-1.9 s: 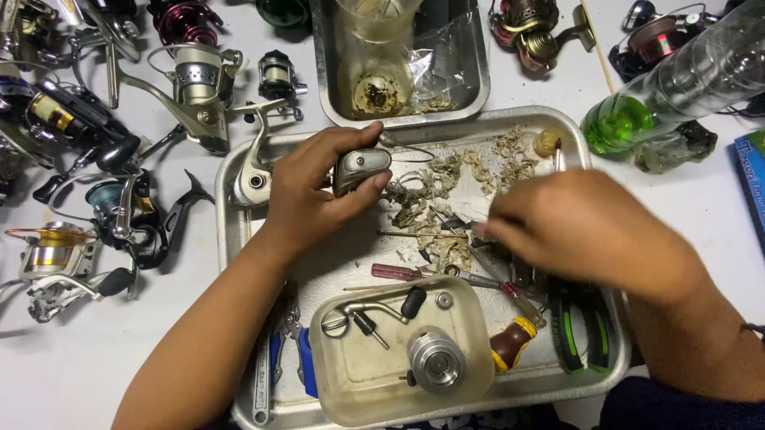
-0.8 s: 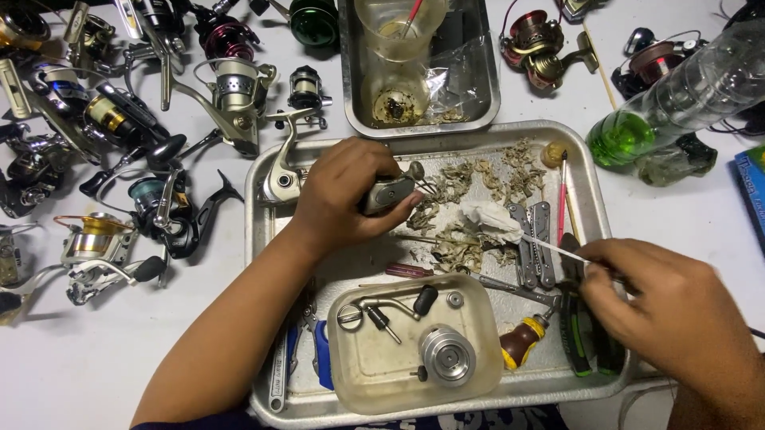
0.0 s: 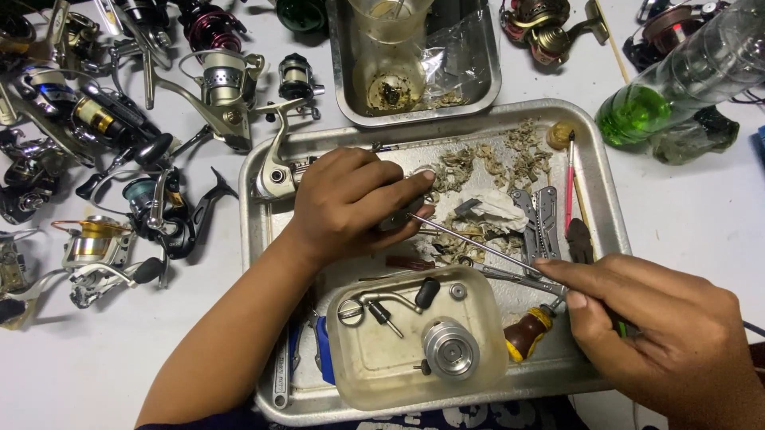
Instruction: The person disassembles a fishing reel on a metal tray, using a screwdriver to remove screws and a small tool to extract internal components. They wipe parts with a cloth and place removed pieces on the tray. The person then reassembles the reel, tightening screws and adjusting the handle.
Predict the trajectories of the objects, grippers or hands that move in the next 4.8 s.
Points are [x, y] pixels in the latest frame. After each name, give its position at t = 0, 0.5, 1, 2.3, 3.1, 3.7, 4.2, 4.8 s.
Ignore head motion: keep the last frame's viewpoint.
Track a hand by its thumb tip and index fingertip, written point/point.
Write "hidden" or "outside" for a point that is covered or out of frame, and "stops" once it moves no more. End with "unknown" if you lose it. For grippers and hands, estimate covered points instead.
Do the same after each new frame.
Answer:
silver reel rotor with bail wire: [397, 215] [398, 214] [411, 235] [373, 212] [320, 149] [329, 154] [353, 171] [348, 167]
long thin screwdriver: [526, 266] [527, 268] [532, 286] [481, 234] [439, 192] [534, 101] [457, 139] [502, 190]
crumpled white tissue: [497, 210] [497, 210] [497, 210] [497, 210] [497, 210] [497, 210] [497, 210] [512, 235]
pile of dirty tissue scraps: [460, 233] [460, 233] [460, 233] [460, 233] [452, 236] [466, 219] [466, 219] [467, 230]
left hand: [428, 205]/[426, 179] [431, 197]/[430, 180] [441, 207]/[446, 201] [410, 174]/[412, 173] [338, 110]/[332, 104] [345, 115]/[346, 103] [372, 142]/[368, 137] [362, 127]/[360, 130]
right hand: [575, 292]/[546, 264] [571, 295]/[538, 267] [548, 297]/[504, 278] [528, 275]/[480, 241] [434, 201]/[442, 195] [506, 134]/[495, 124] [448, 166]/[449, 155] [504, 208]/[500, 199]

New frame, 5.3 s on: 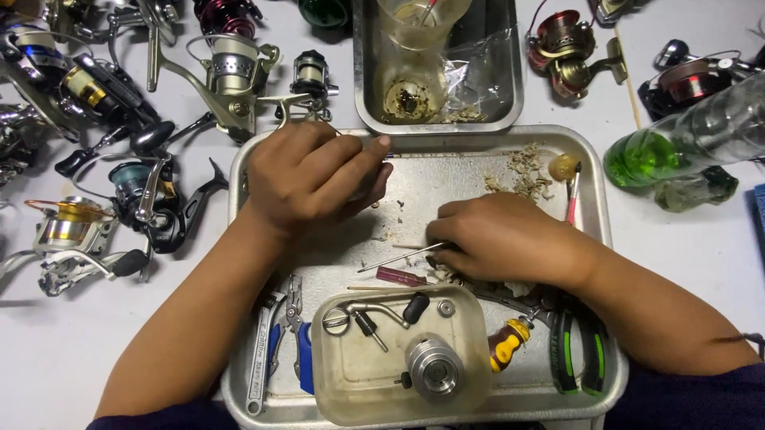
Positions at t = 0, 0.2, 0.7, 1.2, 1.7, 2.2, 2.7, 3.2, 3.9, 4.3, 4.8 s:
silver reel rotor with bail wire: [359, 185] [359, 184] [355, 173] [354, 173] [355, 176] [356, 178] [357, 175] [356, 177] [350, 164] [350, 162] [346, 157]
long thin screwdriver: [440, 246] [464, 252] [499, 176] [483, 191] [484, 193] [487, 197] [479, 194] [464, 192] [451, 187] [471, 207] [466, 201]
crumpled white tissue: [516, 287] [518, 291] [524, 268] stops
pile of dirty tissue scraps: [454, 270] [464, 275] [477, 259] stops
thin wooden swab stick: [412, 247] [419, 250] [438, 255] stops
left hand: [384, 154]/[377, 150] [379, 150]/[375, 148] [381, 145]/[378, 133] [378, 139]/[374, 126] [378, 151]/[377, 130] [381, 147]/[377, 135] [374, 142]/[379, 134] [376, 142]/[378, 141] [366, 129]/[371, 138] [373, 136]/[372, 144] [364, 127]/[358, 141]
right hand: [441, 260]/[438, 248] [474, 271]/[475, 263] [540, 201]/[504, 169] [509, 215]/[496, 196] [503, 212]/[493, 193] [513, 204]/[493, 198] [509, 213]/[483, 189] [507, 202]/[465, 191] [485, 206]/[451, 183] [488, 222]/[449, 200] [493, 214]/[464, 198]

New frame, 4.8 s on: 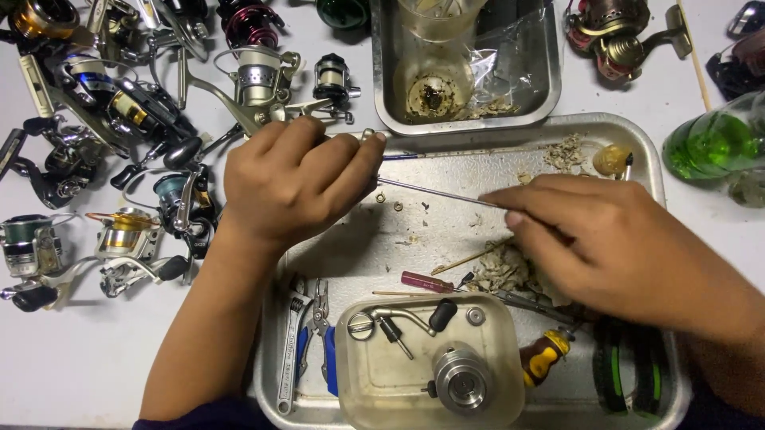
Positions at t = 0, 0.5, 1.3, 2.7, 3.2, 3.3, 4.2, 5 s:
silver reel rotor with bail wire: [356, 165] [353, 164] [352, 177] [350, 174] [348, 176] [345, 176] [346, 169] [372, 180]
long thin screwdriver: [490, 204] [486, 201] [491, 215] [483, 223] [473, 221] [472, 208] [506, 192] [524, 188]
left hand: [373, 132]/[368, 147] [372, 134]/[369, 147] [377, 143]/[365, 153] [372, 142]/[361, 158] [369, 146]/[366, 152] [369, 143]/[360, 156] [362, 144]/[354, 145] [395, 175]/[360, 175]
right hand: [520, 219]/[488, 201] [551, 243]/[491, 189] [516, 236]/[473, 210] [491, 240]/[457, 225] [514, 253]/[465, 213] [518, 243]/[462, 194] [545, 207]/[543, 192] [557, 202]/[554, 184]

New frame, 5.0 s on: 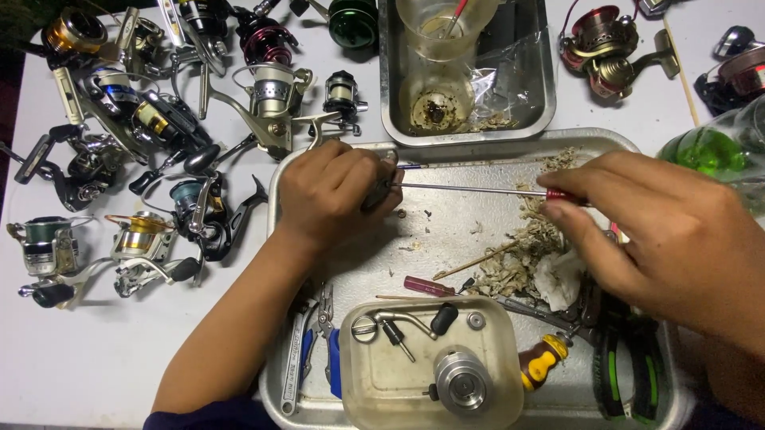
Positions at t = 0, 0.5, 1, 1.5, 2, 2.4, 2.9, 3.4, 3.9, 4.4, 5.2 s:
silver reel rotor with bail wire: [379, 186] [378, 187] [381, 189] [383, 193] [388, 195] [388, 193] [393, 197] [358, 178] [384, 190] [397, 206] [404, 208]
long thin screwdriver: [520, 192] [516, 183] [513, 181] [499, 190] [483, 194] [483, 200] [447, 208] [463, 194] [496, 216] [476, 215] [461, 238]
left hand: [400, 182]/[368, 181] [395, 173]/[366, 178] [397, 171]/[373, 179] [397, 168]/[377, 184] [400, 167]/[384, 189] [401, 167]/[385, 190] [409, 180]/[391, 196] [387, 154]/[363, 156] [417, 198]/[386, 169] [420, 211]/[397, 185] [418, 211]/[407, 189]
right hand: [550, 205]/[548, 189] [550, 196]/[545, 172] [534, 163]/[541, 171] [520, 181]/[516, 188] [508, 188]/[493, 189] [495, 210]/[492, 201] [421, 209]/[421, 192] [452, 205]/[456, 207] [437, 211]/[436, 184] [418, 215]/[423, 188] [422, 214]/[423, 206]

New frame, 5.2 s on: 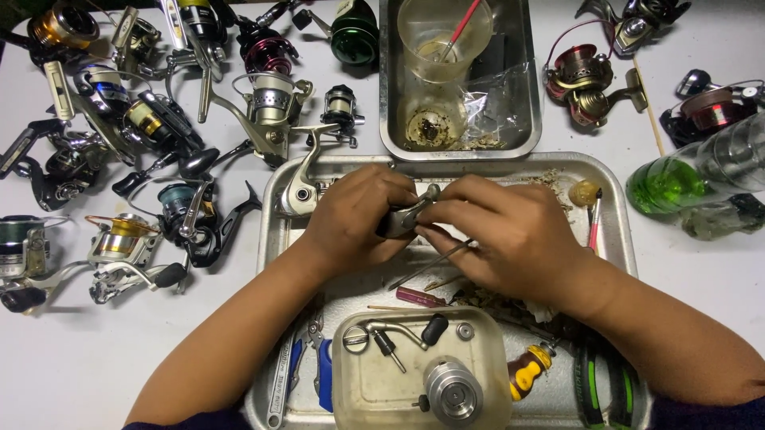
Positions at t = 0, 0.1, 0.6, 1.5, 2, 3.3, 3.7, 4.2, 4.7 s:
long thin screwdriver: [460, 248] [450, 259] [442, 259] [501, 205] [484, 225] [494, 213] [488, 187] [483, 210] hidden
left hand: [417, 221]/[408, 200] [418, 224]/[407, 201] [418, 225]/[410, 208] [420, 221]/[401, 191] [430, 221]/[412, 201] [431, 219]/[418, 206] [426, 227]/[403, 198] [425, 231]/[400, 199] [431, 250]/[410, 221]
right hand: [424, 224]/[425, 216] [423, 226]/[423, 217] [432, 221]/[426, 215] [488, 216]/[450, 199] [474, 219]/[441, 214] [465, 224]/[438, 212] [491, 202]/[470, 185] [481, 216]/[497, 207] [443, 223]/[429, 207]

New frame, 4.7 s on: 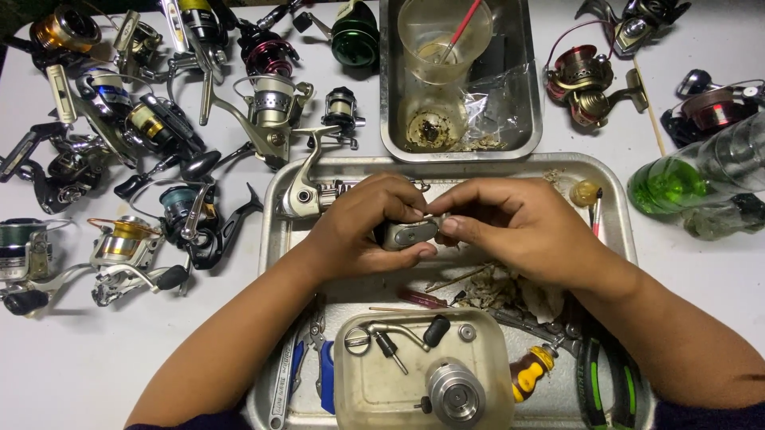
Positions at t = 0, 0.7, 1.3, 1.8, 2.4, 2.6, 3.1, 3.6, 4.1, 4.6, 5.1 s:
silver reel rotor with bail wire: [409, 233] [414, 218] [418, 229] [418, 235] [419, 238] [418, 242] [418, 243] [418, 242] [423, 221] [419, 221] [367, 173]
left hand: [431, 252]/[410, 223] [432, 243]/[411, 206] [431, 247]/[419, 232] [430, 246]/[392, 243] [433, 249]/[413, 240] [431, 249]/[411, 245] [430, 249]/[404, 248] [431, 245]/[405, 247] [436, 253]/[416, 188] [424, 250]/[426, 198] [391, 192]/[364, 145]
right hand: [443, 225]/[429, 209] [451, 227]/[447, 205] [447, 226]/[436, 207] [445, 227]/[431, 212] [444, 227]/[429, 215] [441, 232]/[424, 218] [441, 232]/[425, 223] [442, 232]/[426, 223] [459, 200]/[442, 190] [452, 210]/[440, 188] [533, 167]/[510, 153]

